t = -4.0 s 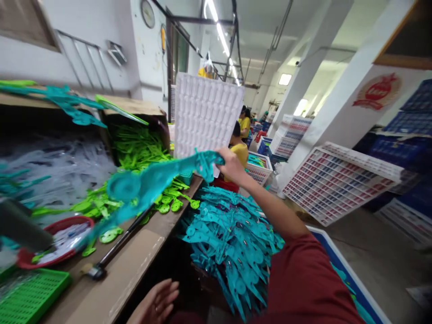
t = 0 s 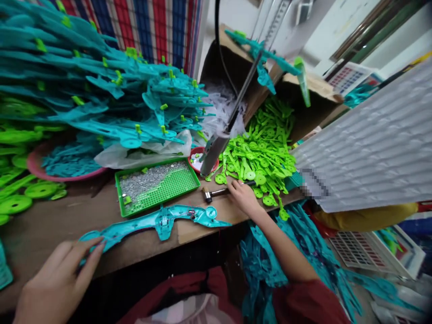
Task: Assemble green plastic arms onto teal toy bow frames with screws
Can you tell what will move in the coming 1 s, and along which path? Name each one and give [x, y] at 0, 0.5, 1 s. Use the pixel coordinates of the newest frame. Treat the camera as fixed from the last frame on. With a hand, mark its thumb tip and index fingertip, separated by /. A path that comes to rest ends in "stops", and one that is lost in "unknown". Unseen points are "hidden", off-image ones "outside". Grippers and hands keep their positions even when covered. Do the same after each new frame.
teal toy bow frame: [165, 226] [158, 225] [154, 226]
black-handled hammer: [226, 191] [236, 174] [219, 186]
right hand: [231, 195]/[228, 191] [238, 173]/[239, 166] [110, 241]/[114, 223]

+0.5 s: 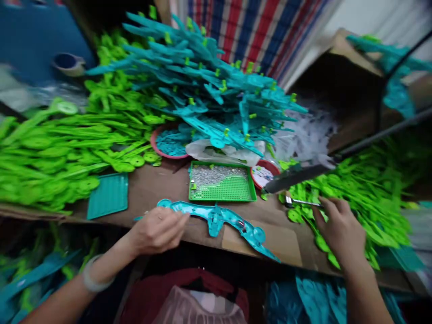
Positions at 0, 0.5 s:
black-handled hammer: [309, 204] [314, 220]
left hand: [179, 228]/[187, 222] [192, 282]/[182, 268]
right hand: [311, 204]/[314, 196] [190, 217]/[193, 202]

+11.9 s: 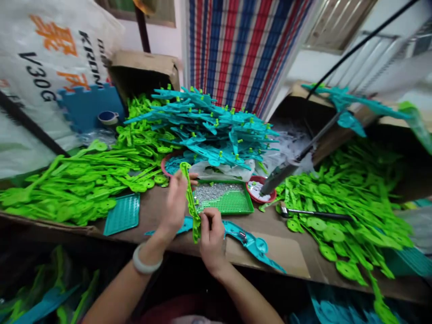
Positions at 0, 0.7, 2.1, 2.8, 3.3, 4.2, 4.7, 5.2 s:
green plastic bow arm: [191, 202] [211, 211] [216, 216] [209, 208] [212, 222] [219, 215] stops
left hand: [190, 181]/[193, 178] [212, 231]/[214, 221] [213, 223]/[217, 234] [205, 220]/[208, 217] [217, 226]/[219, 217] [217, 226]/[221, 212] [218, 227]/[223, 215] [216, 227]/[221, 216]
right hand: [203, 215]/[198, 217] [206, 222]/[214, 221] [212, 221]/[220, 220] [226, 226]/[220, 222] [221, 213]/[221, 219] [222, 216]/[225, 219] [223, 219]/[223, 222] [221, 221]/[221, 221]

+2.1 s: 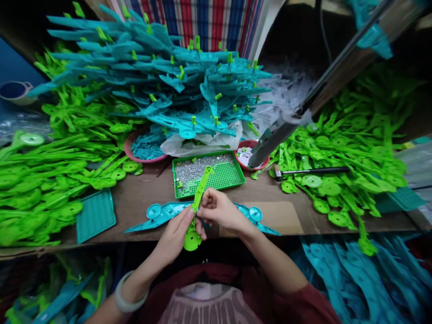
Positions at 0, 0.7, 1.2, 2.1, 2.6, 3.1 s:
green plastic bow arm: [198, 202] [183, 199] [190, 216] [200, 202] stops
left hand: [196, 210]/[203, 220] [179, 217]/[186, 207] [195, 221]/[202, 203] [199, 215]/[203, 197] [200, 216]/[206, 200] [199, 217]/[204, 201]
right hand: [191, 211]/[204, 205] [205, 219]/[198, 215] [197, 205]/[200, 210] [202, 204]/[207, 206] [205, 207]/[206, 210] [202, 209]/[203, 208]

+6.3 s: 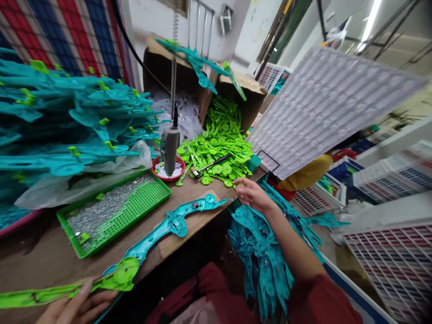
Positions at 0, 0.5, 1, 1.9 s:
green plastic bow arm: hidden hidden [62, 292] [40, 301]
right hand: [235, 192]/[228, 189] [243, 194]/[239, 196] [214, 154]/[213, 149] [140, 266]/[130, 249]

